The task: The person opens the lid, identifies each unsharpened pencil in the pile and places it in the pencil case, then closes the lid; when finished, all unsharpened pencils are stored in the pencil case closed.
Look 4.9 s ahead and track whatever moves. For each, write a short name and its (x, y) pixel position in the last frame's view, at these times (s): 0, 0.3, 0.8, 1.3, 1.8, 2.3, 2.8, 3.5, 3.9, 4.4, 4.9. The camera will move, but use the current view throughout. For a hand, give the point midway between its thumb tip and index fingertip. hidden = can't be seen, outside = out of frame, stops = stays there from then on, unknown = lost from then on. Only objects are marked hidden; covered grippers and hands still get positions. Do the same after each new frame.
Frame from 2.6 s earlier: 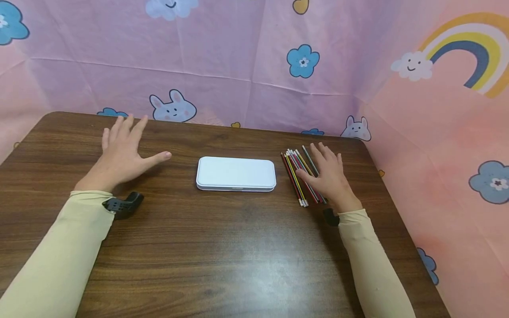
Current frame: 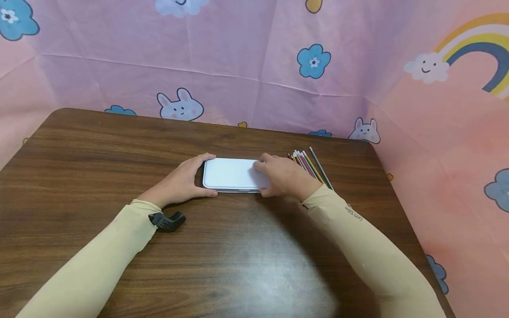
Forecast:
white hinged pencil case: (240, 175) (240, 175) (241, 175) (241, 173) (243, 173) (242, 169) (243, 168) (243, 159) stops
right hand: (250, 181) (251, 182) (249, 176) (252, 170) (258, 164) (260, 153) (260, 150) (266, 129) (266, 129) (265, 140) (260, 142)

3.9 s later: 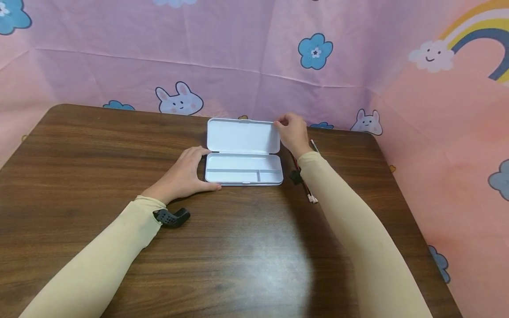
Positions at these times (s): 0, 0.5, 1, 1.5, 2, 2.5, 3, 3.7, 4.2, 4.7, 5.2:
green striped pencil: (325, 165) (325, 165) (325, 165) (325, 165) (325, 165) (326, 165) (327, 165) (328, 164) (329, 164) (327, 160) (315, 150)
right hand: (267, 123) (266, 134) (262, 137) (299, 141) (323, 168) (324, 174) (326, 176) (329, 176) (331, 178) (331, 174) (323, 163)

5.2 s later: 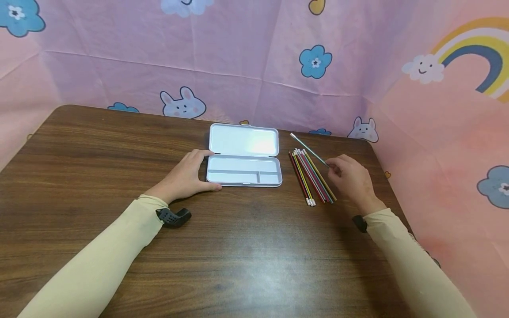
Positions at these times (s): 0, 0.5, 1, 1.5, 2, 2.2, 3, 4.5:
green striped pencil: (314, 154) (276, 152) (244, 160) (242, 168) (242, 169) (243, 169) hidden hidden
right hand: (321, 167) (286, 162) (257, 165) (250, 168) (249, 168) (250, 169) (267, 165) (319, 181)

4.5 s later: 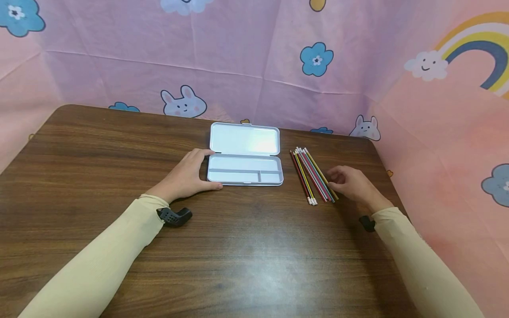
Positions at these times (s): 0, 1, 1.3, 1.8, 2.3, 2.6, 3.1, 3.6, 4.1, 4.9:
yellow striped pencil: (321, 173) (323, 172) (323, 172) (324, 170) (323, 162) (315, 161) (301, 157) (282, 156) (268, 155) (245, 158)
right hand: (320, 180) (322, 182) (324, 182) (326, 180) (326, 174) (319, 171) (306, 165) (290, 165) (277, 162) (255, 162)

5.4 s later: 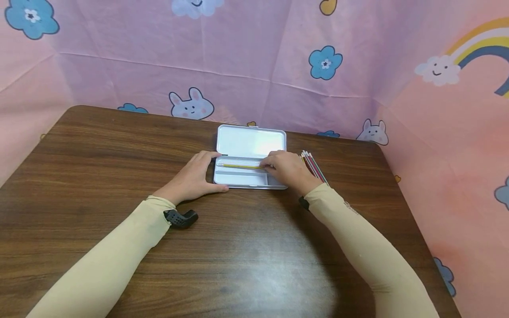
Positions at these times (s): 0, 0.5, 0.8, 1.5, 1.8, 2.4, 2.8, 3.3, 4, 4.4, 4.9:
right hand: (254, 168) (254, 170) (254, 170) (253, 170) (260, 169) (322, 165) (322, 177) (318, 181) (321, 183) (323, 183) (325, 183)

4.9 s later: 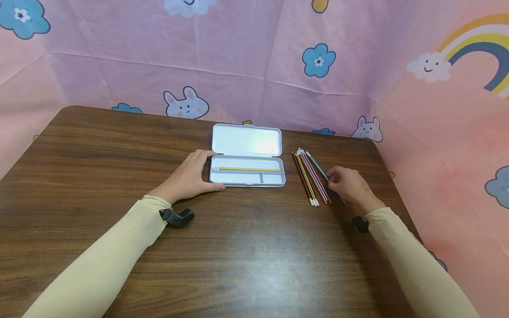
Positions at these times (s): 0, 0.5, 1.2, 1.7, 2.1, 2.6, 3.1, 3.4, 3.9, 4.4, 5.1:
green striped pencil: (325, 177) (323, 166) (272, 152) (247, 160) (245, 165) stops
right hand: (321, 180) (318, 172) (275, 161) (250, 165) (244, 166) (243, 165) (243, 165) (243, 166) (246, 163) (273, 160) (313, 168)

